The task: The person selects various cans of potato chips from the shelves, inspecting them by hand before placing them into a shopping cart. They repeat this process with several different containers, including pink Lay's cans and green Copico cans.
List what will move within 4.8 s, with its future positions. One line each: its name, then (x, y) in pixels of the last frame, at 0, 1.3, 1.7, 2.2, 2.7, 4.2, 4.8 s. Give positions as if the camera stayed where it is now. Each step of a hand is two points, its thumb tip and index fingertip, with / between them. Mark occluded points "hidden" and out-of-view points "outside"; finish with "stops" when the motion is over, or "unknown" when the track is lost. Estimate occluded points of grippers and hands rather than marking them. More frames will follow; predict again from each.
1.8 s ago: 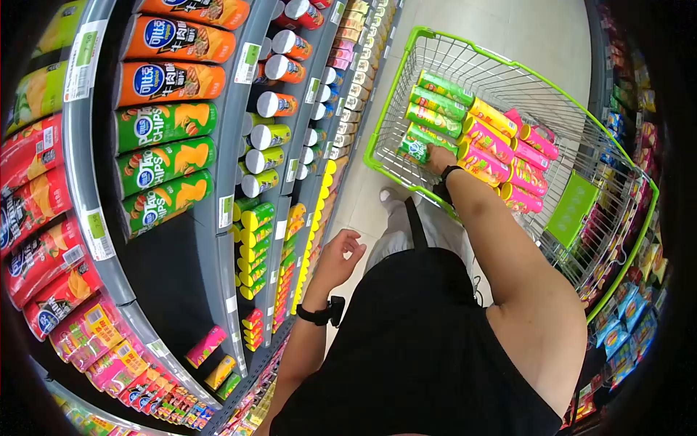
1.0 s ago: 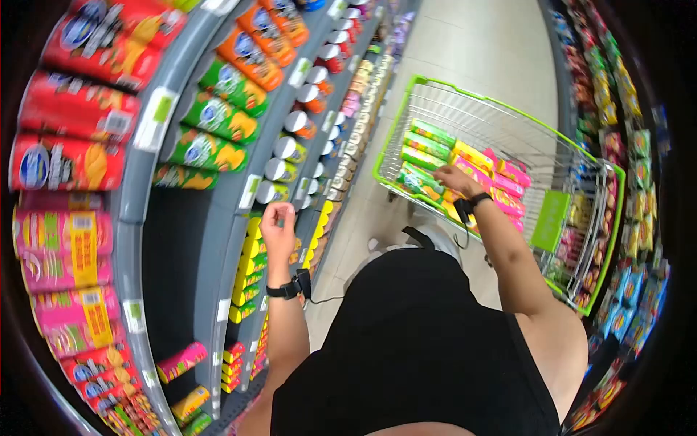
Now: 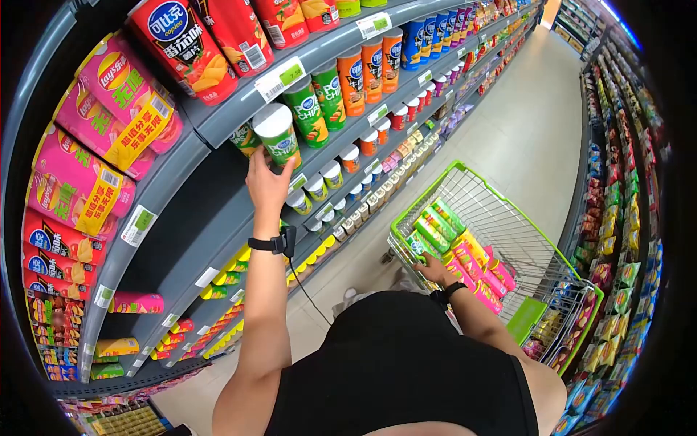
green Copico potato chips can: (279, 137) (355, 237) (336, 258) (330, 270) (414, 269) (422, 239) (430, 241)
left hand: (293, 159)/(267, 147) (368, 243)/(360, 227) (331, 262)/(330, 235) (329, 271)/(345, 249) (416, 281)/(414, 238) (427, 243)/(400, 225) (431, 251)/(406, 228)
right hand: (414, 266)/(421, 253) (363, 269)/(366, 251) (351, 279)/(343, 270) (350, 303)/(337, 290) (395, 306)/(387, 288) (432, 282)/(430, 246) (440, 269)/(428, 252)

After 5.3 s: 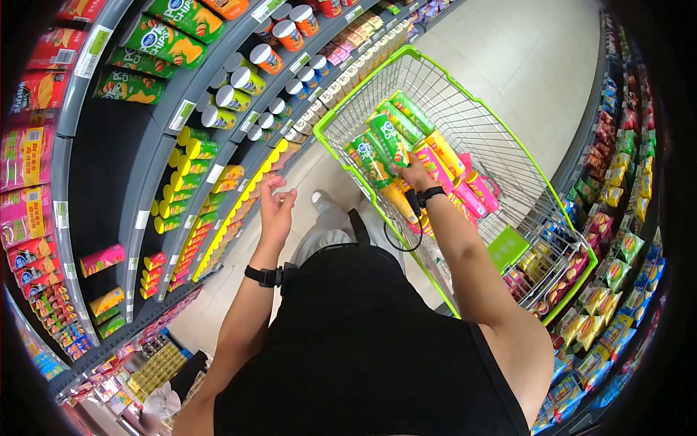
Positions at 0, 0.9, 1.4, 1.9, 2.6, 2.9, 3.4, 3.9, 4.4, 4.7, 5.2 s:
green Copico potato chips can: (166, 43) (166, 43) (166, 43) (163, 42) (174, 113) (197, 168) (183, 172) (185, 178) (196, 161) (193, 147) (168, 202)
left hand: (294, 192)/(283, 179) (287, 219)/(274, 206) (234, 176)/(226, 167) (176, 56)/(148, 63) (177, 106)/(150, 92) (198, 205)/(196, 165) (169, 177)/(172, 158) (152, 184)/(175, 152) (157, 176)/(186, 141) (177, 197)/(184, 152) (142, 210)/(174, 177)
right hand: (392, 165)/(400, 152) (384, 161)/(394, 150) (388, 164)/(392, 163) (390, 177)/(391, 179) (369, 133)/(374, 123) (248, 175)/(240, 158) (206, 209)/(202, 165) (206, 222)/(212, 195) (213, 213)/(217, 179) (224, 190)/(217, 151) (210, 230)/(184, 228)

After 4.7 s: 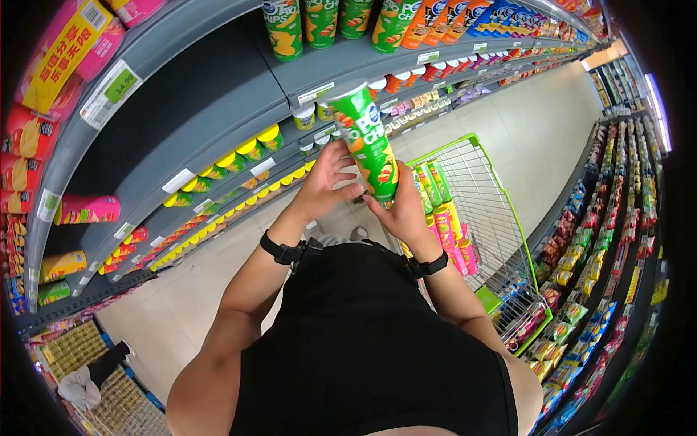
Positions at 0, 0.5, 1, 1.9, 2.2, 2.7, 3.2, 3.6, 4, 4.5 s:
green Copico potato chips can: (366, 142) (338, 185) (351, 207) (391, 235) (382, 203) (397, 204) (439, 220) (415, 252) (418, 246) (422, 249)
left hand: (361, 187)/(352, 140) (318, 180)/(356, 163) (309, 181)/(377, 190) (401, 201)/(414, 207) (368, 175)/(385, 181) (400, 213)/(394, 201) (438, 237)/(438, 217) (427, 251)/(426, 238) (430, 266)/(428, 253) (439, 263)/(434, 252)
right hand: (369, 198)/(394, 162) (374, 235)/(374, 225) (368, 264)/(370, 259) (387, 252)/(382, 269) (391, 234)/(391, 220) (415, 233)/(421, 196) (442, 238)/(449, 224) (420, 266)/(422, 260) (423, 262)/(424, 258) (436, 250)/(430, 252)

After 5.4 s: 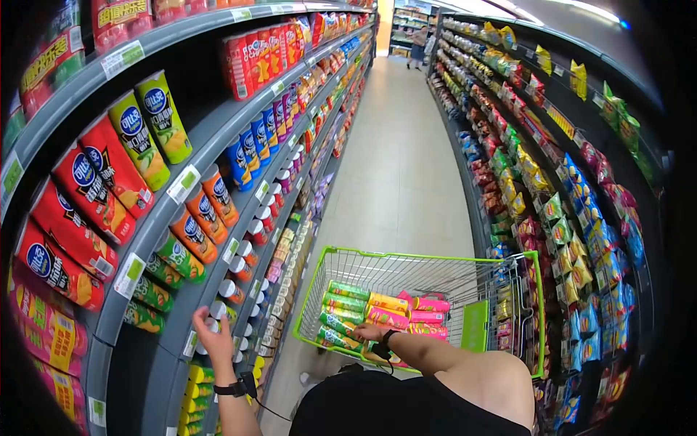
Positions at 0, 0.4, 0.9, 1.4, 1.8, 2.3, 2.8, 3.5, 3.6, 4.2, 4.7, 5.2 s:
green Copico potato chips can: (181, 258) (179, 258) (180, 256) (178, 271) (213, 306) (293, 318) (273, 320) (278, 311) (282, 314) (284, 318) (293, 322) (366, 299)
left hand: (224, 318)/(206, 309) (194, 268)/(162, 268) (190, 262)/(162, 262) (196, 275)/(169, 275) (234, 306)/(211, 293) (296, 335)/(286, 306) (273, 322)/(253, 304) (279, 315)/(261, 299) (275, 318)/(266, 298) (279, 317)/(269, 302) (290, 313)/(290, 302) (295, 322)/(299, 317)
right hand: (350, 332)/(353, 337) (345, 346)/(345, 346) (340, 345)/(341, 346) (334, 342)/(335, 346) (332, 326)/(331, 327) (314, 329)/(295, 332) (293, 338)/(286, 320) (296, 334)/(292, 319) (303, 327)/(290, 321) (300, 339)/(294, 325) (305, 345)/(293, 335) (359, 305)/(358, 310)

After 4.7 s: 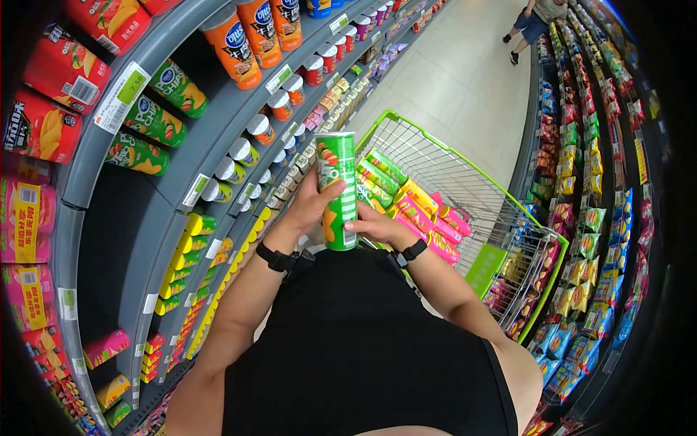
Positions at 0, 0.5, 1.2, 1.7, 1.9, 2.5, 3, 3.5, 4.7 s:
green Copico potato chips can: (338, 191) (410, 186) (376, 182) (375, 183) (381, 176) stops
green Copico potato chips can: (179, 88) (179, 88) (179, 88) (179, 88) (179, 88) (178, 84) (179, 101) (213, 149) (308, 186)
left hand: (342, 180)/(342, 163) (338, 190)/(343, 185) (310, 224)/(308, 222) (235, 180)/(225, 169) (195, 134)/(166, 110) (191, 87)/(161, 66) (196, 96)/(154, 92) (223, 159)/(182, 166) (304, 172)/(299, 152)
right hand: (343, 225)/(329, 205) (401, 190)/(396, 196) (376, 199)/(387, 189) (386, 197)/(390, 189) (394, 205)/(397, 200) (405, 227)/(404, 227) (394, 218)/(395, 216) (389, 186)/(387, 184) (332, 226)/(333, 201)

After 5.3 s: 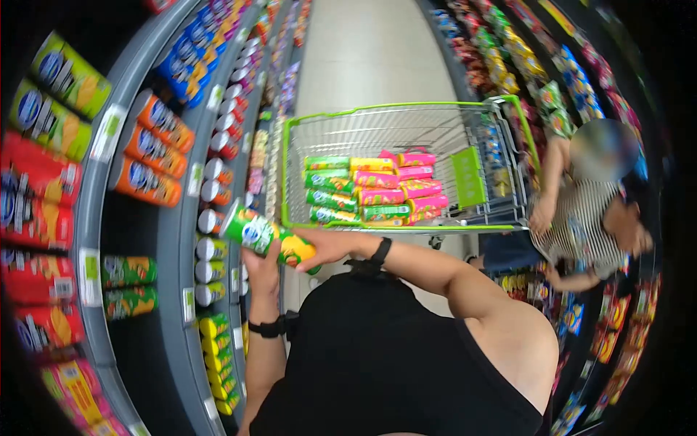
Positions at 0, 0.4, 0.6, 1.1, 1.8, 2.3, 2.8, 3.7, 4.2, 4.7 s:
green Copico potato chips can: (268, 235) (282, 247) (280, 248) (321, 178) (324, 197) (329, 201) (330, 204) hidden hidden hidden
green Copico potato chips can: (131, 302) (131, 302) (131, 302) (131, 302) (131, 302) (131, 302) (128, 302) (149, 297) (151, 294) (160, 295)
green Copico potato chips can: (130, 270) (130, 270) (130, 270) (130, 270) (130, 270) (130, 270) (130, 270) (130, 270) (138, 262) (153, 252)
left hand: (277, 242)/(253, 225) (283, 256)/(267, 228) (284, 258)/(269, 236) (270, 272)/(268, 264) (290, 267)/(285, 268) (229, 275)/(215, 275) (136, 286)/(110, 309) (160, 313)/(144, 325) (162, 316)/(149, 332) (171, 317)/(147, 329)
right hand: (298, 270)/(290, 247) (309, 263)/(289, 265) (303, 266)/(288, 253) (325, 190)/(327, 188) (336, 206)/(334, 197) (345, 214)/(346, 196) (352, 202)/(353, 193) (164, 256)/(163, 250) (138, 277)/(127, 262) (165, 277)/(156, 263)

